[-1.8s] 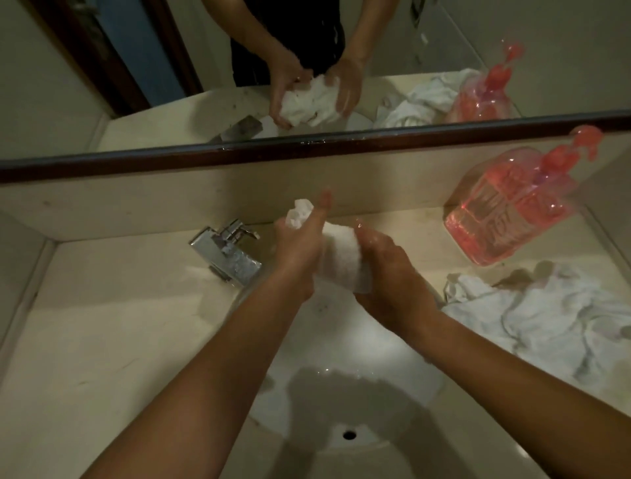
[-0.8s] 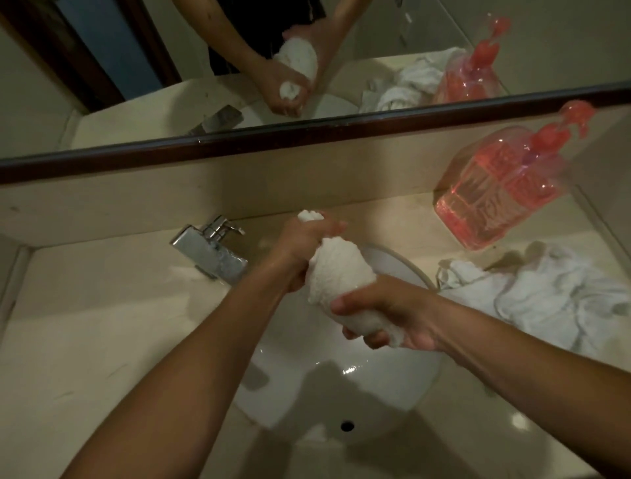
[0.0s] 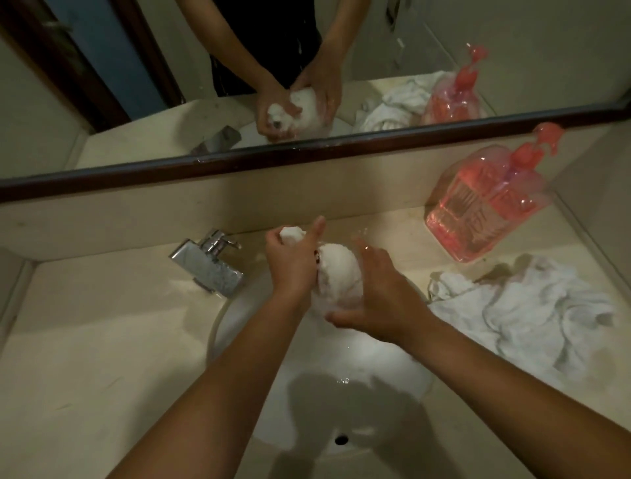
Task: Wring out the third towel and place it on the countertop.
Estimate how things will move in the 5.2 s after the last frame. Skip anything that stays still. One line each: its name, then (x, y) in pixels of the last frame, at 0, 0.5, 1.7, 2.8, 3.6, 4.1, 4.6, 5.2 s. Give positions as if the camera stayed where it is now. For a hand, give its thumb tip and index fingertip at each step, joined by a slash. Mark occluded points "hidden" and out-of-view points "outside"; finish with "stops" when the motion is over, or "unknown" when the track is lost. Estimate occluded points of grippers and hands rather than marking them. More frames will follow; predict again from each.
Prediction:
white towel with red marking: (335, 273) (335, 268) (324, 298) (328, 282) (333, 305) (325, 285) (314, 258) (323, 264)
left hand: (324, 219)/(297, 226) (297, 207)/(298, 217) (328, 251)/(313, 259) (311, 219)/(309, 219) (331, 266)/(327, 268) (329, 226)/(305, 234) (251, 189)/(282, 193) (297, 180)/(310, 205)
right hand: (327, 318)/(352, 238) (335, 304)/(337, 261) (317, 336)/(328, 304) (355, 299)/(304, 303) (311, 328)/(325, 323) (312, 343)/(336, 259) (334, 277)/(290, 275) (336, 303)/(340, 214)

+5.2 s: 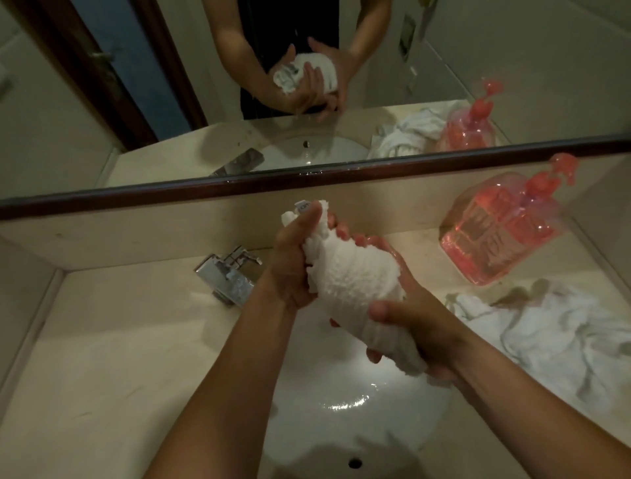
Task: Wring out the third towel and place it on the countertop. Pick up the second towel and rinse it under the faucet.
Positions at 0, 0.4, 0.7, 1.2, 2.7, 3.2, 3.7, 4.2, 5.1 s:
white towel with red marking: (357, 284) (353, 298) (342, 318) (346, 317) (113, 286) (123, 295) stops
white towel with label: (547, 338) (547, 338) (547, 338) (547, 338) (547, 338) (547, 338) (547, 338) (536, 354) (354, 227)
left hand: (328, 204)/(336, 227) (359, 230)/(351, 240) (346, 269)/(340, 282) (342, 271)/(340, 282) (97, 277)/(91, 285) (255, 217)/(260, 222) (481, 281)/(478, 297) (537, 312)/(512, 321) (336, 94)/(369, 151)
right hand: (363, 321)/(362, 235) (349, 380)/(345, 260) (328, 366)/(344, 313) (331, 357)/(352, 314) (144, 279)/(157, 262) (264, 249)/(268, 237) (498, 299)/(494, 289) (558, 322)/(567, 308) (368, 224)/(395, 169)

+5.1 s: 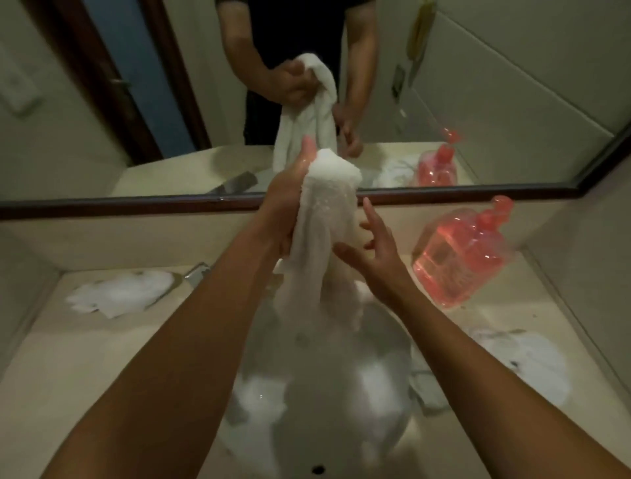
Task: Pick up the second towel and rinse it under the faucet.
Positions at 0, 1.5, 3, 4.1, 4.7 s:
white towel with label: (321, 242) (316, 316) (304, 314) (263, 339) (264, 334)
left hand: (313, 138)/(337, 183) (267, 209)/(278, 237) (297, 239)/(281, 267) (197, 298)/(244, 315) (200, 292)/(251, 303)
right hand: (333, 241)/(363, 198) (315, 253)/(303, 255) (334, 319)/(337, 287) (243, 283)/(248, 303) (243, 263)/(243, 275)

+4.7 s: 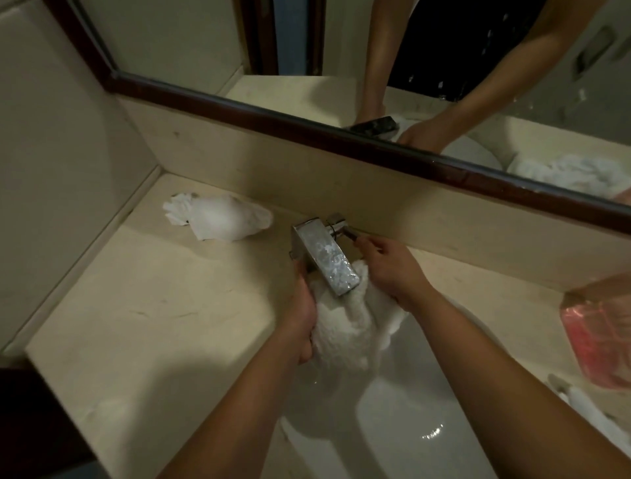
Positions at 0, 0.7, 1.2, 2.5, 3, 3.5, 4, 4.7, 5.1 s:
white towel with label: (351, 321) (362, 338) (354, 327) (336, 330) (346, 344) (350, 338) (362, 332) (343, 323) (341, 323)
left hand: (303, 251)/(348, 281) (291, 283)/(341, 299) (317, 284)/(350, 296) (317, 289)/(323, 293) (318, 287)/(355, 310) (308, 289)/(340, 298) (318, 281)/(343, 301) (320, 278)/(337, 283) (329, 287)/(331, 293)
right hand: (360, 234)/(352, 246) (392, 315)/(375, 313) (373, 310)/(373, 286) (365, 312)/(397, 298) (351, 318)/(350, 297) (374, 317)/(369, 302) (387, 305)/(393, 307) (379, 300)/(356, 301) (357, 324)/(353, 292)

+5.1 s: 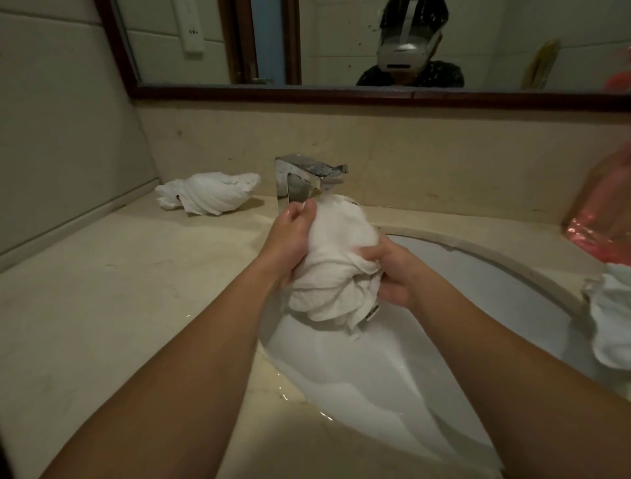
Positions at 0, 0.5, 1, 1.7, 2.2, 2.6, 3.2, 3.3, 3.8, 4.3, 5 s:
left hand: (314, 195)/(318, 217) (284, 195)/(301, 207) (298, 201)/(327, 212) (296, 185)/(313, 203) (300, 193)/(302, 207) (297, 188)/(305, 216) (307, 182)/(324, 210) (316, 183)/(329, 208) (299, 186)/(311, 215) (295, 196)/(314, 220) (279, 187)/(322, 202)
right hand: (353, 259)/(344, 237) (344, 234)/(338, 229) (322, 235)/(341, 222) (354, 222)/(352, 221) (357, 218)/(354, 219) (363, 215)/(359, 218) (376, 213)/(368, 216) (379, 212)/(374, 214) (357, 219)/(362, 218) (360, 210)/(358, 214) (349, 206)/(330, 228)

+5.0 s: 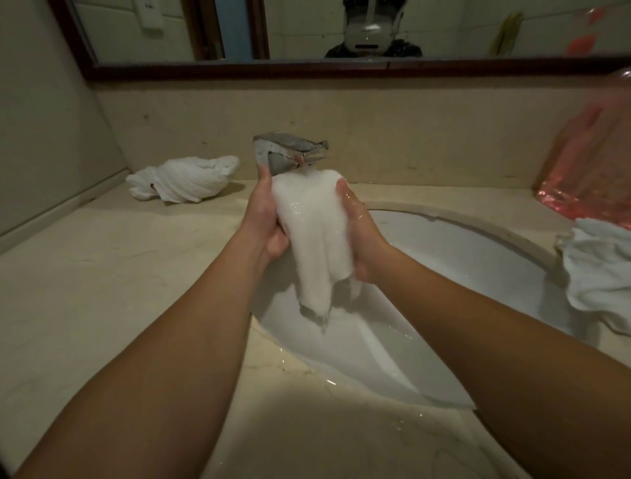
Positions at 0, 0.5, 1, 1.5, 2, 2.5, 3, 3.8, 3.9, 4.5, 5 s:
white towel with label: (317, 237) (322, 242) (317, 249) (329, 261) (323, 243) (320, 245) (326, 229) (336, 236) stops
left hand: (261, 166)/(306, 181) (304, 167)/(291, 185) (282, 172)/(298, 191) (284, 162)/(334, 208) (293, 174)/(299, 184) (275, 165)/(290, 203) (293, 172)/(287, 188) (286, 170)/(319, 201) (283, 171)/(325, 204) (291, 183)/(327, 209) (294, 186)/(328, 214)
right hand: (334, 181)/(315, 206) (339, 184)/(333, 189) (338, 178)/(329, 194) (315, 176)/(307, 203) (344, 198)/(315, 204) (331, 196)/(313, 223) (371, 176)/(342, 191) (346, 176)/(342, 190) (345, 180)/(342, 192) (359, 185)/(359, 194) (367, 180)/(367, 184)

